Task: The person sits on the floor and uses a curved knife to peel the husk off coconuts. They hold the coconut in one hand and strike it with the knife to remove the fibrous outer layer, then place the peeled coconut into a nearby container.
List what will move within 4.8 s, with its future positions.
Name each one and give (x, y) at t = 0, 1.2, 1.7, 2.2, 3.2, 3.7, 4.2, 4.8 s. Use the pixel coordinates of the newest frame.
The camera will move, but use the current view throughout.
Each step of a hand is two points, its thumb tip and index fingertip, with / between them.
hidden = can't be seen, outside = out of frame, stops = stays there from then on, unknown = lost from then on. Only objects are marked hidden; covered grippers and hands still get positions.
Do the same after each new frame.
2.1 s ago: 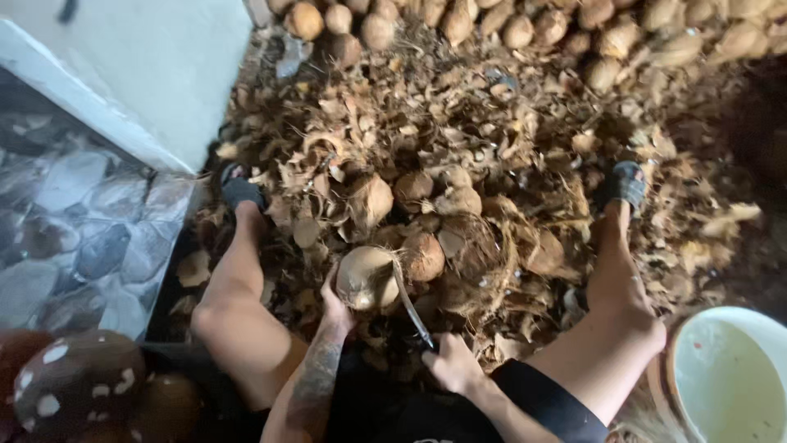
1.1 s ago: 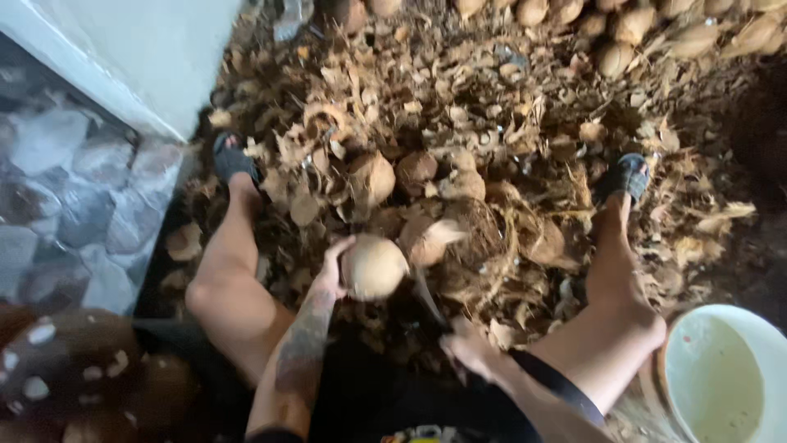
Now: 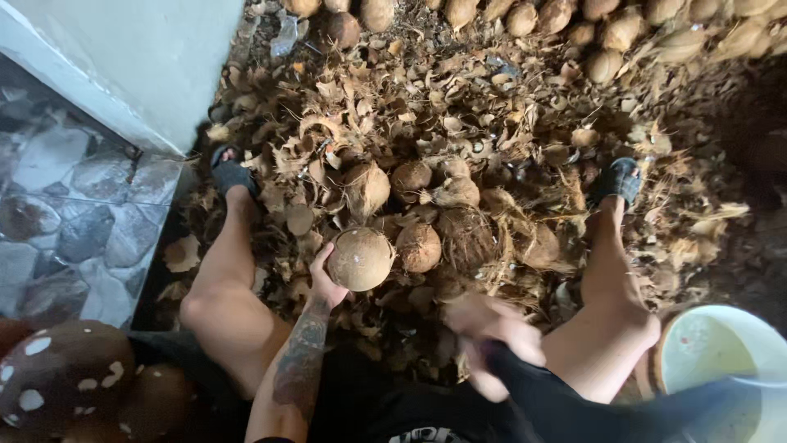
curved knife with black handle: (627, 416) (442, 304) (651, 330) (413, 304) (396, 298) (396, 321) (416, 296) (398, 312)
left hand: (332, 246)/(349, 239) (327, 246)/(360, 239) (333, 252)/(357, 243) (334, 248)/(367, 245) (339, 242)/(362, 243) (328, 250)/(348, 244) (343, 245)/(365, 248) (339, 243)/(366, 247)
right hand: (458, 345)/(467, 346) (448, 340)/(450, 347) (484, 346)/(492, 349) (436, 350)/(437, 354) (419, 358)/(417, 351) (432, 373)/(430, 361) (436, 347)/(441, 340) (428, 361)/(420, 341)

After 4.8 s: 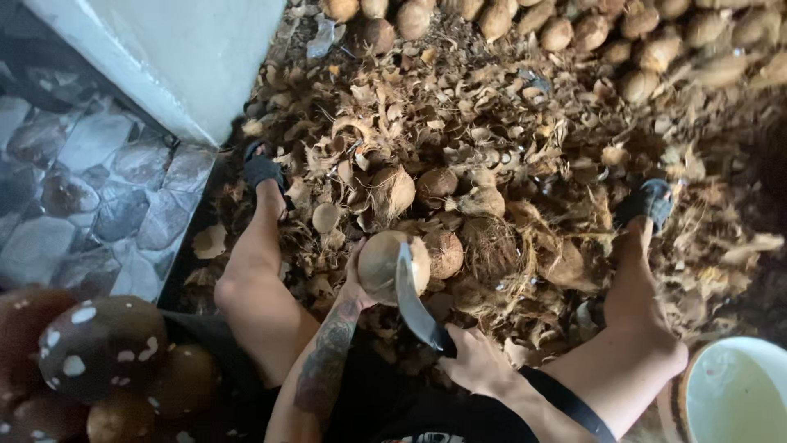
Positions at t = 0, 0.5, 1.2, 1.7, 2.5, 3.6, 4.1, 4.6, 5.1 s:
curved knife with black handle: (418, 317) (443, 299) (463, 314) (436, 302) (456, 309) (451, 312) (442, 306) (598, 337) (531, 286)
left hand: (363, 246)/(388, 251) (364, 246)/(387, 251) (365, 256)/(389, 257) (366, 261)/(387, 256) (350, 262)/(385, 248) (356, 263)/(386, 251) (365, 257)/(391, 254) (356, 253)/(383, 242) (347, 259)/(376, 248)
right hand: (447, 369)/(439, 349) (453, 354)/(459, 359) (463, 352)/(473, 352) (455, 346)/(458, 351) (462, 359)/(462, 362) (458, 351)/(471, 357) (452, 349)/(462, 357) (469, 358)/(463, 352) (475, 338)/(475, 358)

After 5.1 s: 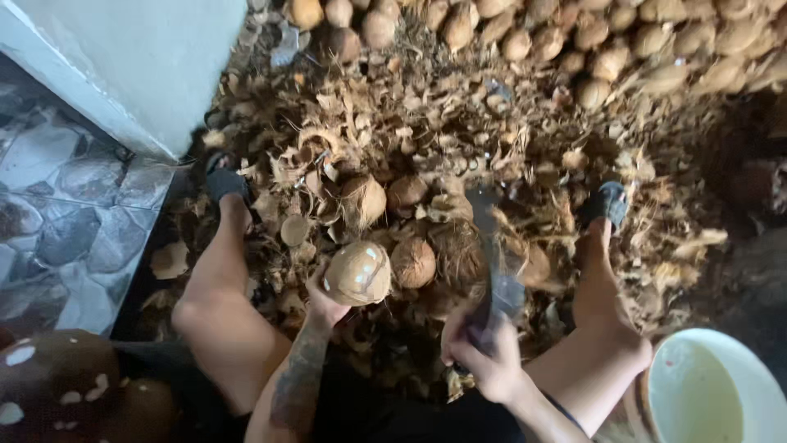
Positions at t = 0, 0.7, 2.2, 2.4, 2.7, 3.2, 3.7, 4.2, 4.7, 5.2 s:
tan coconut with white chips: (358, 273) (367, 277) (352, 250) (360, 256) (363, 253) (364, 260) (386, 243) (660, 227) (752, 358) outside
curved knife with black handle: (502, 285) (633, 399) (643, 402) (397, 279) (418, 292) (431, 288) (493, 282) (725, 442) outside outside
left hand: (319, 261)/(348, 249) (339, 265)/(361, 260) (320, 246)/(351, 232) (330, 236)/(356, 236) (331, 252)/(362, 238) (331, 265)/(384, 235) (360, 233)/(401, 226) (643, 189)/(664, 209) outside/(764, 366) outside
right hand: (448, 339)/(449, 358) (473, 344)/(467, 352) (495, 388)/(521, 388) (417, 331)/(422, 331) (414, 345)/(424, 351) (445, 321)/(440, 327) (479, 320)/(486, 326) outside outside outside

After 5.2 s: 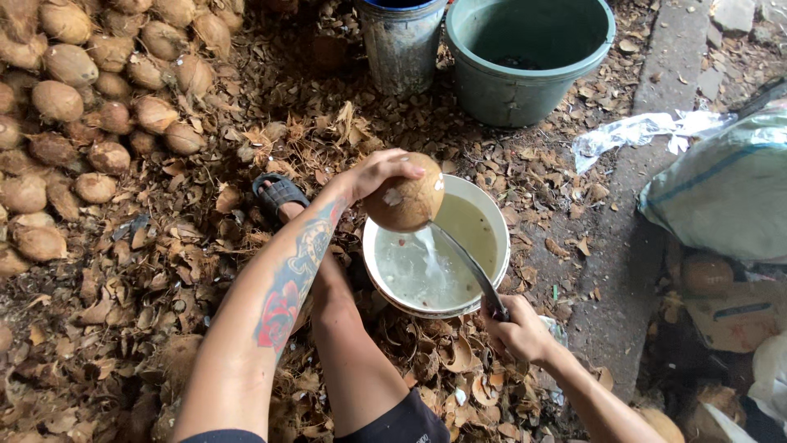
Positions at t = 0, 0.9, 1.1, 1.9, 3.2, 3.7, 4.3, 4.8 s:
tan coconut with white chips: (405, 192) (384, 182) (280, 188) outside outside outside outside outside
curved knife with black handle: (480, 276) (484, 273) (465, 268) outside outside outside (178, 428) outside
left hand: (417, 178)/(417, 162) (400, 162)/(397, 156) (250, 168)/(276, 168) outside outside outside outside outside
right hand: (490, 331)/(493, 338) (485, 332)/(487, 334) (457, 344)/(463, 341) outside outside outside outside/(202, 426) outside

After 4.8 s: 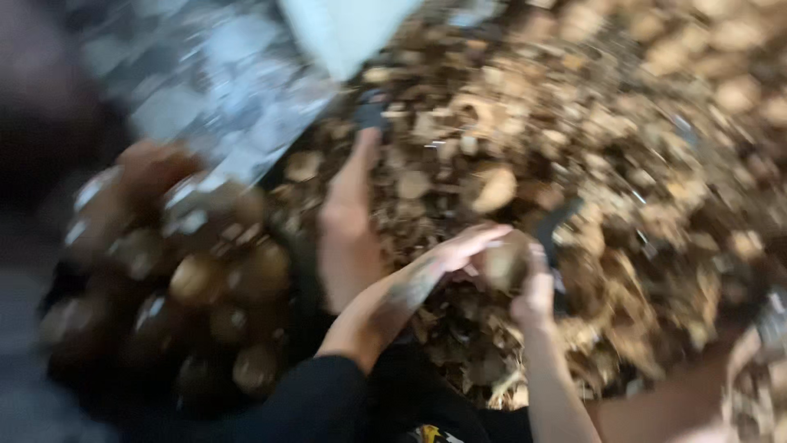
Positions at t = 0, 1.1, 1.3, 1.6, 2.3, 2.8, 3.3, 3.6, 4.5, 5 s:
tan coconut with white chips: (505, 260) outside outside outside outside outside outside hidden hidden hidden
fibrous pointed coconut: (491, 190) (491, 190) (491, 190) (491, 190) (491, 190) (491, 190) (491, 190) (491, 190) (476, 194) (466, 185)
left hand: (519, 228)/(514, 228) outside outside outside outside outside outside (452, 68)/(443, 85) (493, 206)/(476, 170) (432, 148)/(470, 162)
right hand: (522, 238)/(527, 244) (21, 208)/(42, 216) (30, 243)/(51, 242) (36, 276)/(31, 231) (77, 281)/(18, 250) (77, 255)/(27, 207) (480, 69)/(495, 29) (649, 165)/(660, 151) (522, 300)/(544, 281) (529, 287)/(534, 286)

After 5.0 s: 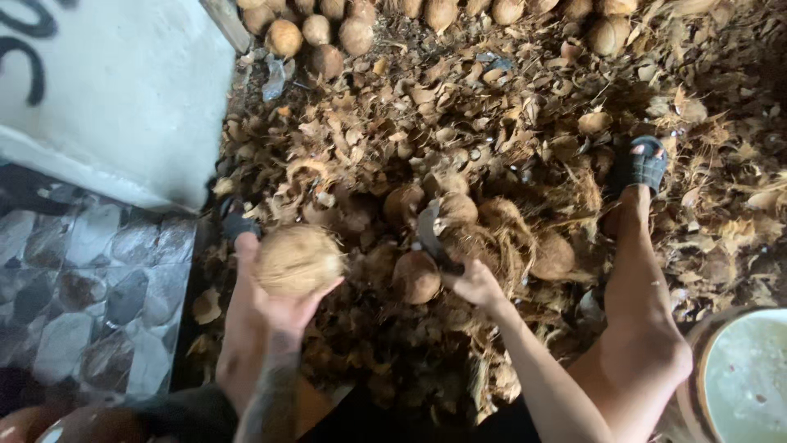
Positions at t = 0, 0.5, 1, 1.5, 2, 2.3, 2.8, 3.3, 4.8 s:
curved knife with black handle: (434, 244) (430, 345) (417, 374) (400, 361) (416, 375) (436, 363) (404, 374) (402, 364) (419, 294)
fibrous pointed coconut: (299, 261) (364, 324) (365, 312) (365, 305) (373, 305) (377, 309) (350, 307) (361, 314) (383, 352)
left hand: (239, 259)/(285, 244) (324, 314)/(345, 308) (321, 312)/(337, 309) (329, 316)/(356, 307) (333, 319)/(355, 308) (337, 312)/(362, 308) (324, 338)/(349, 320) (325, 317)/(339, 311) (361, 373)/(390, 312)
right hand: (436, 285)/(445, 279) (423, 401)/(429, 409) (421, 422)/(421, 424) (413, 412)/(418, 422) (417, 416)/(419, 427) (411, 434)/outside (412, 423)/outside (414, 397)/(420, 415) (355, 356)/(373, 384)

